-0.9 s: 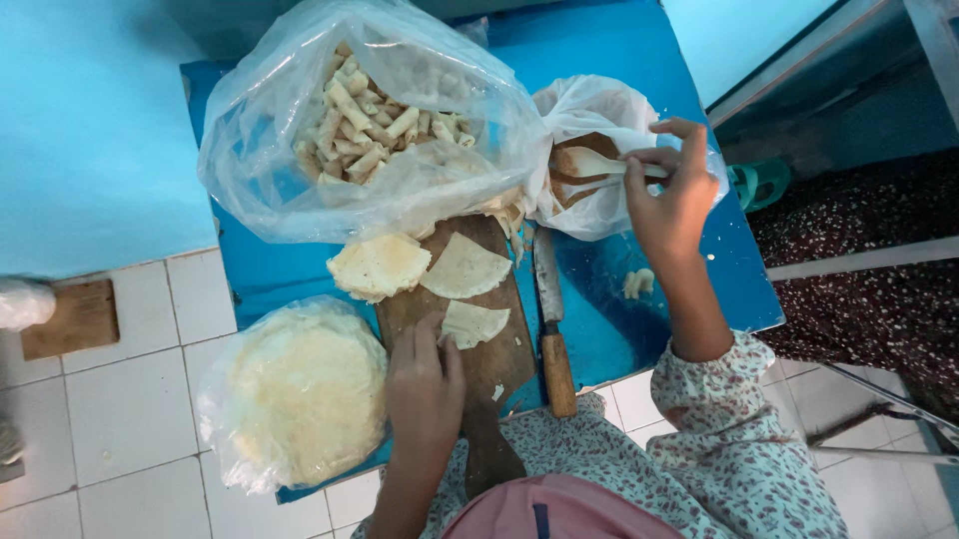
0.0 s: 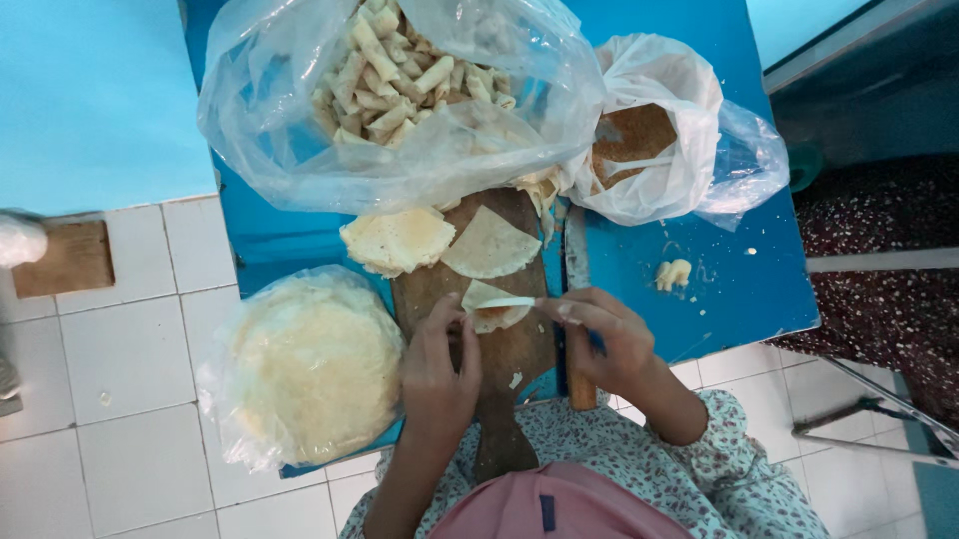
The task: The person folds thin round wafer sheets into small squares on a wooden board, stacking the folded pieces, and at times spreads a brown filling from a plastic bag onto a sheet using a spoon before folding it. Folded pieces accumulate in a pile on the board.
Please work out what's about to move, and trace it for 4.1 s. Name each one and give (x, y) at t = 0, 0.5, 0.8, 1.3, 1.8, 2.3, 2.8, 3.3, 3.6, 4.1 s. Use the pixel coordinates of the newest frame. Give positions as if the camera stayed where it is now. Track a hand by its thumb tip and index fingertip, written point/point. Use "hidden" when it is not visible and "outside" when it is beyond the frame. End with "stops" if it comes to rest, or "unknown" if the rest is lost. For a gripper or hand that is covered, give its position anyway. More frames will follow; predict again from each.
white plastic spoon: (520, 302) (523, 300) (532, 286) (610, 140) stops
left hand: (467, 323)/(453, 295) (473, 325)/(460, 299) (476, 327)/(466, 305) (475, 337)/(480, 311) (475, 344)/(478, 315) (478, 342)/(476, 315) (480, 344)/(478, 318) (477, 351)/(484, 316) (474, 335)/(482, 315) (482, 340)/(488, 321)
right hand: (564, 310)/(567, 304) (566, 301)/(579, 296) (572, 277)/(600, 249) (657, 210)/(710, 181) (518, 315)/(528, 271) (498, 330)/(508, 296) (503, 337)/(496, 308) (507, 337)/(497, 304) (509, 315)/(494, 275) (505, 316)/(491, 272)

